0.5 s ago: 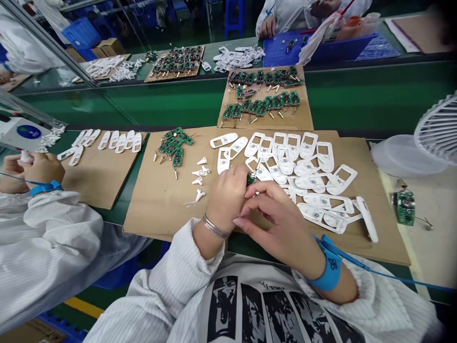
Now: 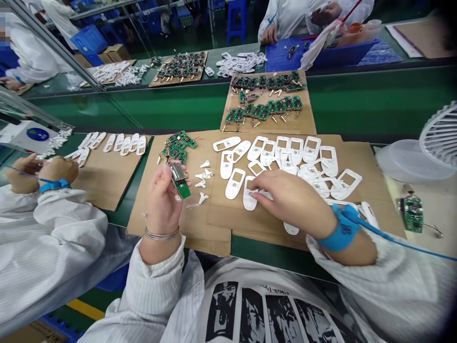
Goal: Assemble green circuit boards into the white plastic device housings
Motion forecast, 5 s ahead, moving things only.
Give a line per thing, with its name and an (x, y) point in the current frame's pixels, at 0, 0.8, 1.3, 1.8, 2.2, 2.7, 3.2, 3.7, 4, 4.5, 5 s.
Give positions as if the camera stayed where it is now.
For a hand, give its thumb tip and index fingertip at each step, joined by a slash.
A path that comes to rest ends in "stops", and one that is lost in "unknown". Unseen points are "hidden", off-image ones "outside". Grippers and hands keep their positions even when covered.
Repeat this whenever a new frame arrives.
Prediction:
green circuit board with display: (179, 179) (178, 206) (241, 210) (239, 212) (246, 209) (254, 201) (249, 207) (252, 212) (254, 214) (248, 214) (249, 222)
white plastic probe tip: (201, 184) (196, 178) (252, 180) (284, 171) (273, 180) (273, 191) (267, 196) (263, 202) (267, 206) (269, 208) (268, 218)
left hand: (168, 163)/(178, 165) (173, 191)/(186, 191) (236, 192)/(248, 189) (242, 190)/(247, 186) (249, 192)/(256, 187) (259, 206)/(257, 196) (257, 213)/(255, 199) (261, 215)/(259, 201) (263, 218)/(264, 208) (255, 218)/(255, 199) (253, 227)/(255, 201)
right hand: (258, 192)/(257, 193) (206, 183)/(200, 186) (257, 180)/(255, 174) (276, 175)/(275, 169) (273, 184)/(271, 176) (273, 191)/(267, 190) (267, 199)/(264, 195) (267, 201)/(261, 200) (266, 202)/(262, 203) (263, 208)/(260, 204) (261, 225)/(253, 211)

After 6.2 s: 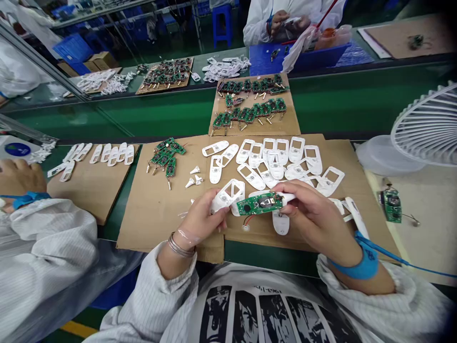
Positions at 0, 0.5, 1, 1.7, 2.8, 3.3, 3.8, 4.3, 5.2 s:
green circuit board with display: (258, 204) (242, 223) (242, 223) (246, 226) (252, 243) (238, 199) (242, 200) (244, 204) (168, 203)
white plastic device housing: (228, 195) (231, 221) (237, 223) (245, 223) (263, 245) (239, 205) (241, 207) (245, 214) (168, 208)
white plastic probe tip: (287, 198) (263, 212) (260, 219) (262, 221) hidden (224, 182) (228, 180) (201, 182) (155, 185)
left hand: (228, 207)/(229, 196) (242, 242)/(248, 211) (249, 223)/(254, 213) (252, 230)/(256, 216) (255, 256)/(262, 240) (226, 186)/(228, 188) (229, 189)/(229, 186) (250, 220)/(246, 208) (163, 192)/(165, 190)
right hand: (281, 204)/(271, 192) (263, 218)/(250, 208) (260, 221)/(249, 210) (266, 221)/(250, 215) (257, 245)/(266, 249) (236, 212)/(238, 204) (240, 212)/(243, 207) (250, 209)/(246, 203) (207, 202)/(203, 200)

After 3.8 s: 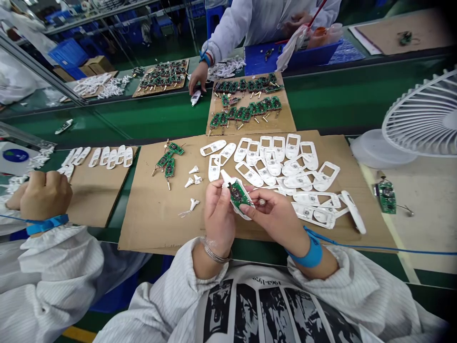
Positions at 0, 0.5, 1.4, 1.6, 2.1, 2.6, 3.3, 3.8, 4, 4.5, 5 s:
green circuit board with display: (240, 196) (242, 200) (167, 202) (172, 190) (188, 177) (196, 186) (206, 194) (223, 196) (224, 196) (231, 200) (225, 199)
white plastic device housing: (239, 202) (242, 208) (169, 206) (177, 195) (187, 192) (199, 189) (208, 204) (222, 207) (223, 208) (230, 212) (225, 211)
white plastic probe tip: (226, 177) (199, 180) (151, 185) (155, 183) (168, 174) (185, 161) (199, 171) (222, 172) (225, 173) (231, 178) (221, 175)
left hand: (227, 186)/(227, 184) (248, 215)/(244, 203) (162, 191)/(165, 190) (183, 185)/(179, 178) (196, 178)/(196, 169) (200, 176)/(208, 168) (211, 182)/(223, 172) (223, 191)/(231, 185) (225, 192)/(233, 186) (230, 197)/(242, 194) (223, 194)/(235, 181)
right hand: (238, 208)/(241, 203) (248, 205)/(244, 199) (206, 200)/(202, 198) (191, 207)/(185, 205) (189, 222)/(190, 222) (228, 185)/(228, 191) (243, 178)/(243, 182) (234, 190)/(235, 198) (236, 191)/(238, 201) (226, 204)/(224, 172) (238, 187)/(237, 160)

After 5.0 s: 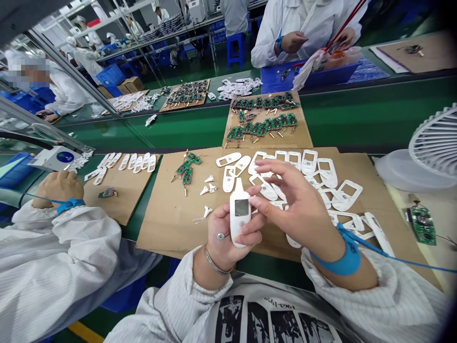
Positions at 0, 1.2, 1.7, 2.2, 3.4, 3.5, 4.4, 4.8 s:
green circuit board with display: (241, 208) (197, 128) (188, 133) (178, 137) stops
green circuit board with display: (187, 175) hidden hidden hidden (247, 209) (255, 203) (257, 230) (261, 233)
white plastic device housing: (241, 218) (199, 129) (189, 133) (178, 138) stops
white plastic probe tip: (239, 186) (199, 108) (217, 97) (182, 133) stops
left hand: (239, 203)/(250, 192) (204, 136)/(205, 138) (212, 121)/(207, 119) (231, 124)/(225, 124) (233, 206)/(242, 211) (229, 207)/(241, 203) (257, 234)/(261, 215) (264, 233)/(265, 217)
right hand: (254, 197)/(253, 173) (272, 209)/(268, 193) unknown

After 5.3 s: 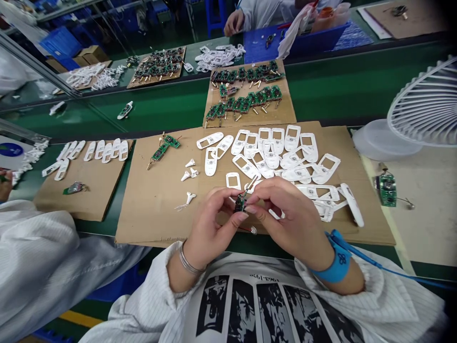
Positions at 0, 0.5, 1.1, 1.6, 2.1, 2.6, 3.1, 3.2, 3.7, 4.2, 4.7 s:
green circuit board with display: (241, 204) (246, 211) (247, 217) (248, 227) (232, 191) (238, 194) (230, 189) (238, 189) (241, 189) (159, 189) (170, 210)
white plastic probe tip: (190, 197) (190, 197) (190, 197) (190, 197) (190, 197) (190, 197) (190, 197) (190, 197) (190, 197) (188, 197) (210, 183)
left hand: (244, 214)/(242, 194) (256, 226)/(247, 199) (250, 220)/(248, 202) (248, 211)/(255, 210) (233, 202)/(226, 183) (241, 204)/(231, 184) (237, 196)/(233, 182) (239, 194)/(240, 185) (243, 190)/(248, 185) (152, 178)/(160, 173) (160, 197)/(176, 181)
right hand: (250, 204)/(250, 206) (263, 204)/(259, 216) (255, 210)/(250, 214) (259, 215)/(255, 223) (258, 195)/(246, 188) (246, 196)/(249, 198) (266, 185)/(268, 189) (256, 192)/(257, 197) (226, 234)/(219, 224) (197, 199)/(193, 203) (207, 183)/(197, 185)

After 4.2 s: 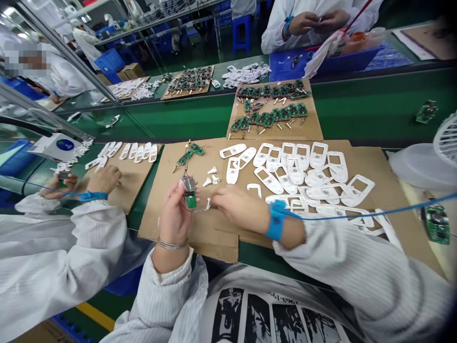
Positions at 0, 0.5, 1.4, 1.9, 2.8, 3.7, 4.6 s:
green circuit board with display: (189, 191) (200, 211) (264, 213) (262, 215) (271, 212) (273, 223) (269, 230)
white plastic probe tip: (209, 202) (231, 190) (288, 203) (283, 211) (288, 211) (286, 218) (285, 227)
left hand: (186, 181)/(190, 177) (193, 198)/(206, 186) (271, 222)/(271, 201) (263, 220)/(272, 207) (267, 221)/(273, 214) (270, 229)/(281, 218) (280, 242)/(279, 212)
right hand: (220, 205)/(215, 209) (232, 191)/(222, 192) (287, 207)/(281, 201) (283, 212)/(271, 209) (288, 213)/(286, 208) (287, 217)/(280, 216) (277, 232)/(267, 219)

